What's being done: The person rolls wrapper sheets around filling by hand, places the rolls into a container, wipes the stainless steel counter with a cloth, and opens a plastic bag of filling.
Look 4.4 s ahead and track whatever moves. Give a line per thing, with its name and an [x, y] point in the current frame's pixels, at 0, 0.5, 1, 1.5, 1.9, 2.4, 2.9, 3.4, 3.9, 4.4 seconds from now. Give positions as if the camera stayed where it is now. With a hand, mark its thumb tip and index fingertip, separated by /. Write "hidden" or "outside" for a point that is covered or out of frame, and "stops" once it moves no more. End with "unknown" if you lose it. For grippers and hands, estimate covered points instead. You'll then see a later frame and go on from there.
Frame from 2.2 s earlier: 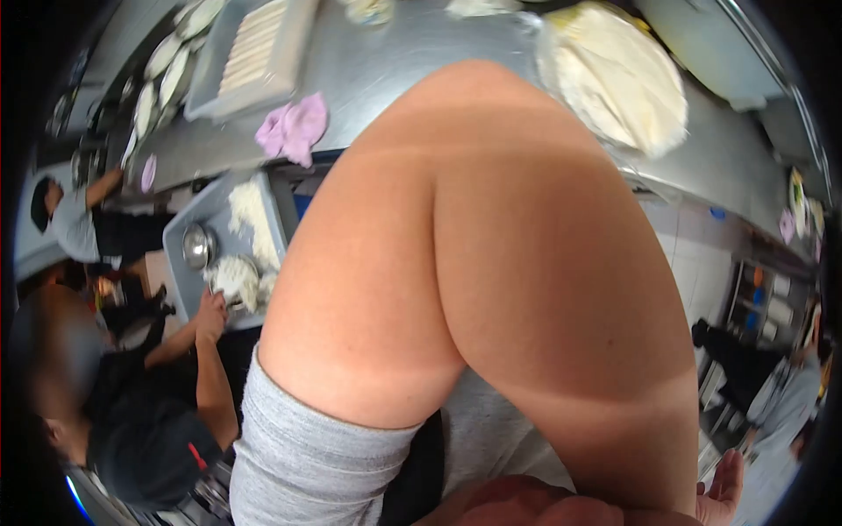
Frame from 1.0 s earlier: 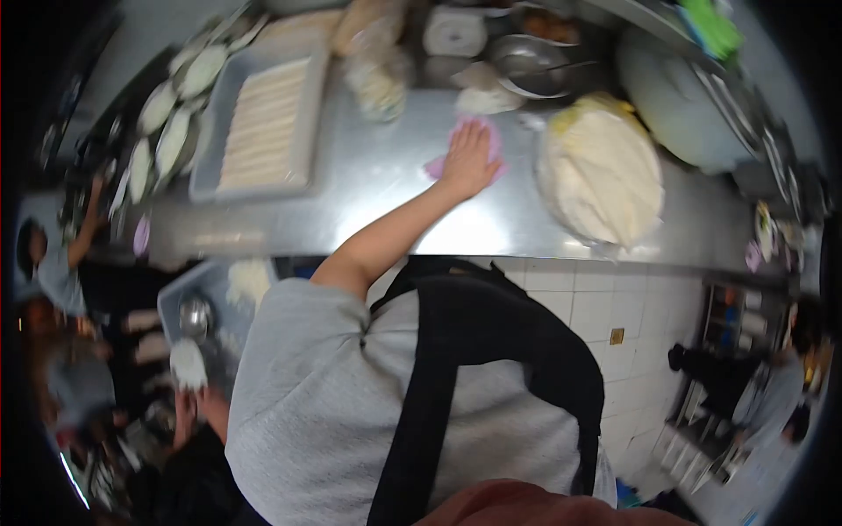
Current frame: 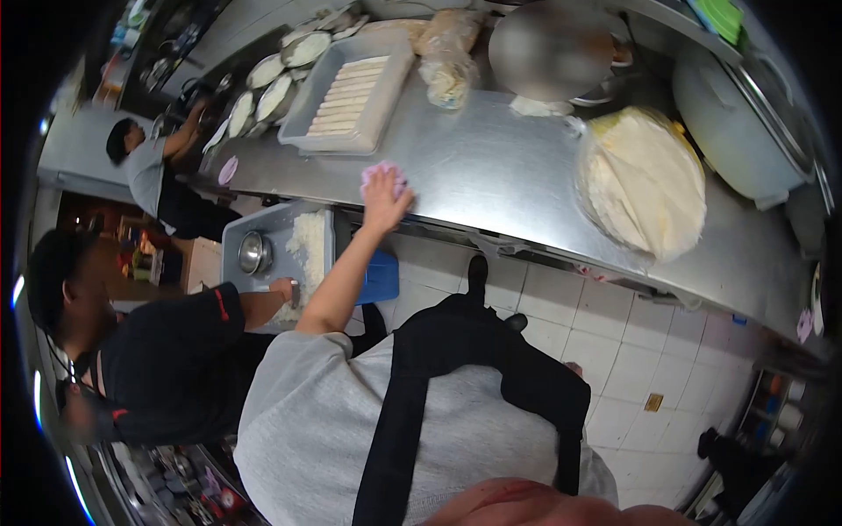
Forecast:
pink cleaning cloth: [384, 181] [412, 152] [396, 145] stops
nearly empty clear plastic bag: [449, 79] [449, 79] [449, 79] [449, 79] [449, 79] [449, 79] [460, 104] [474, 107] [489, 108] [483, 129]
left hand: [405, 190]/[390, 166] [416, 149]/[421, 142] [432, 132]/[424, 117] [477, 83]/[485, 73] [495, 112]/[528, 102] [472, 52]/[493, 38] [440, 76]/[444, 79] [457, 104]/[462, 106] [455, 112]/[475, 106] [459, 113]/[467, 113]
right hand: [554, 372]/[558, 369] [581, 349]/[580, 353] [712, 338]/[724, 349] [708, 191]/[729, 176] [718, 213]/[742, 204] [712, 253]/[730, 247] [678, 196]/[691, 183] [531, 130]/[535, 115] [515, 92]/[534, 88] [502, 114]/[510, 106]

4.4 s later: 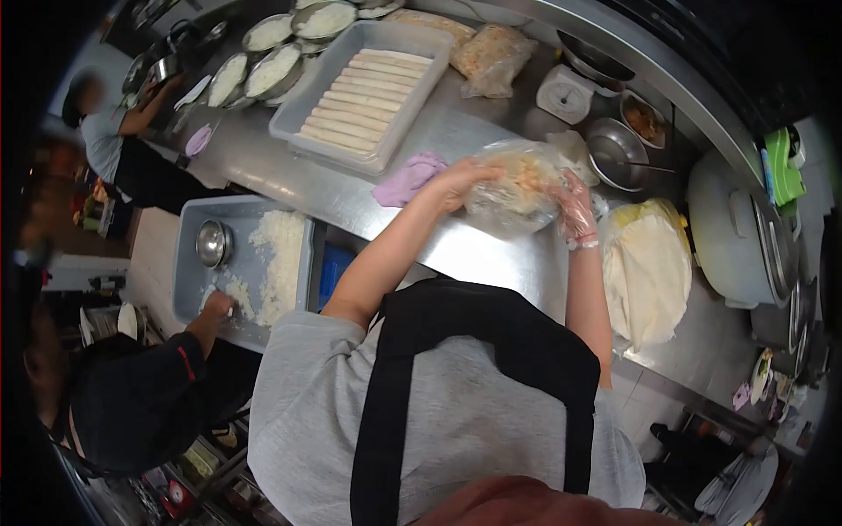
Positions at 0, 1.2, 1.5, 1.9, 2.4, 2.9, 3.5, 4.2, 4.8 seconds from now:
nearly empty clear plastic bag: [514, 188] [510, 189] [513, 194] [508, 187] [515, 183] [531, 189] [544, 243] [579, 285] [582, 248]
small clump of filling: hidden [545, 194] [549, 191] [571, 188] [559, 191] [575, 222] [590, 227] [617, 275] [625, 273]
left hand: [501, 171]/[504, 166] [496, 159]/[517, 165] [500, 158]/[527, 165] [487, 149]/[518, 153] [489, 146]/[519, 145] [513, 144]/[546, 152] [580, 212]/[572, 228] [610, 254]/[605, 265] [586, 184]/[609, 216]
right hand: [541, 182]/[546, 168] [560, 180]/[546, 175] [534, 190]/[541, 176] [576, 185]/[574, 173] [573, 184]/[571, 175] [586, 210]/[586, 197] [579, 226]/[582, 216] [611, 268]/[613, 264] [612, 264]/[615, 258]

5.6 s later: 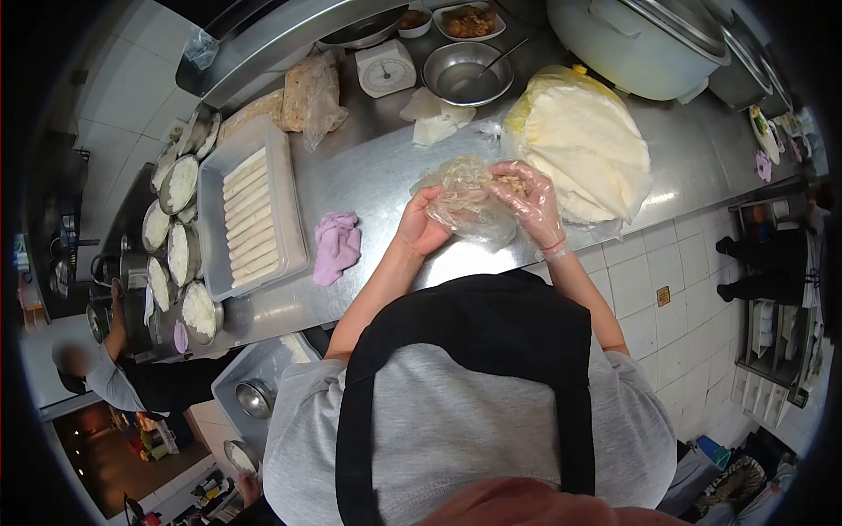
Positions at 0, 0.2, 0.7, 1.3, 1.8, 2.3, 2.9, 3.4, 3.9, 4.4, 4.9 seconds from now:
nearly empty clear plastic bag: [468, 201] [466, 204] [381, 224] [361, 224] [443, 170] [400, 204] [375, 151] [248, 90] hidden hidden hidden
full plastic bag of filling: [314, 97] [314, 97] [314, 97] [314, 97] [314, 97] [314, 97] [314, 97] [314, 97] [314, 97] [307, 102] [361, 153]
small clump of filling: [509, 185] [503, 188] [457, 80] hidden hidden hidden hidden hidden hidden hidden hidden
left hand: [434, 187]/[465, 176] [434, 184]/[467, 174] [305, 222]/[359, 190] [286, 229]/[330, 187] [411, 180]/[426, 169] [385, 202]/[384, 182] [388, 170]/[374, 159] [247, 87]/[244, 88] [290, 68]/[265, 65] [317, 79]/[290, 77] [351, 137]/[345, 130]
right hand: [492, 189]/[493, 178] [487, 194]/[487, 182] [477, 72]/[452, 66] [392, 14]/outside [462, 145]/[457, 128] [413, 215]/[405, 181] [396, 173]/[392, 151] [448, 165]/[443, 152] [463, 162]/[460, 154] [476, 186]/[471, 171] [415, 156]/[419, 134]

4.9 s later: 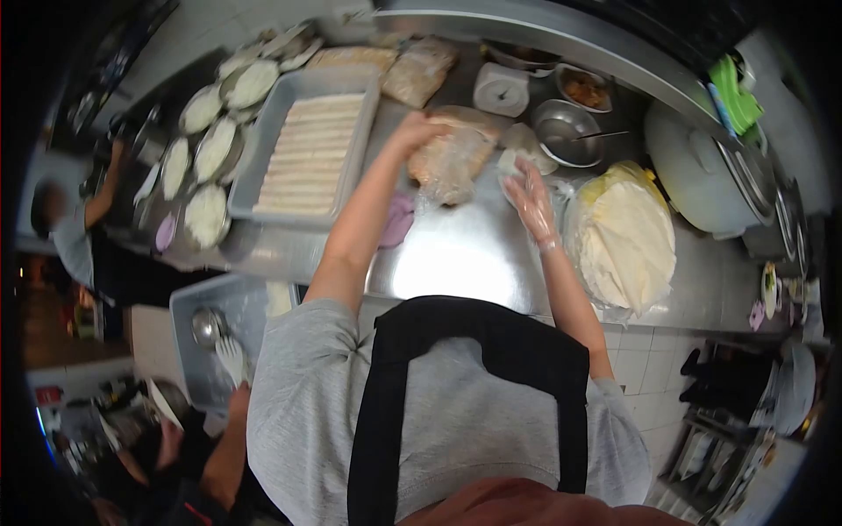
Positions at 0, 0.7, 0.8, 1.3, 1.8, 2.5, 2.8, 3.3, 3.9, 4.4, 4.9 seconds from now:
full plastic bag of filling: [454, 151] [478, 196] [490, 201] [505, 221] [480, 201] [479, 186] [481, 168] [460, 170] [464, 196] [475, 207] [479, 195]
left hand: [449, 132]/[442, 123] [423, 191]/[415, 171] [458, 182]/[450, 163] [537, 171]/[521, 172] [444, 190]/[419, 172] [447, 214]/[443, 206] [437, 141]/[441, 130] [441, 155]/[428, 135] [414, 191]/[417, 189] [424, 167]/[455, 165] [437, 161]/[472, 184]
right hand: [504, 181]/[513, 164] [508, 211]/[509, 207] [512, 225]/[513, 221] [521, 170]/[532, 142] [502, 188]/[501, 166] [509, 211]/[512, 191] [505, 170]/[499, 160] [480, 156]/[475, 145] [512, 172]/[509, 169] [515, 184]/[499, 179] [467, 197]/[476, 172]

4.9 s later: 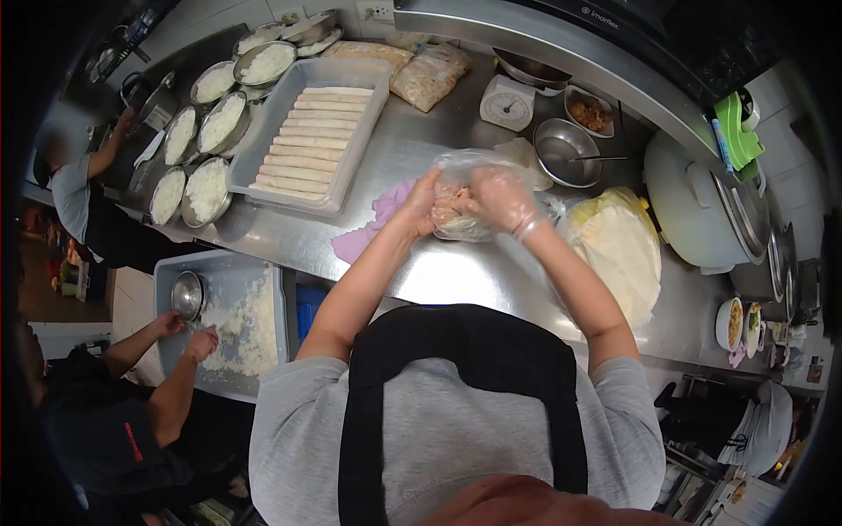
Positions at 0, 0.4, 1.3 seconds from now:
full plastic bag of filling: [470, 197] [481, 221] [479, 231]
left hand: [435, 163]/[465, 188] [441, 194]/[455, 199] [435, 222]/[445, 223]
right hand: [459, 200]/[471, 178] [493, 234]/[506, 202] [507, 244]/[516, 217]

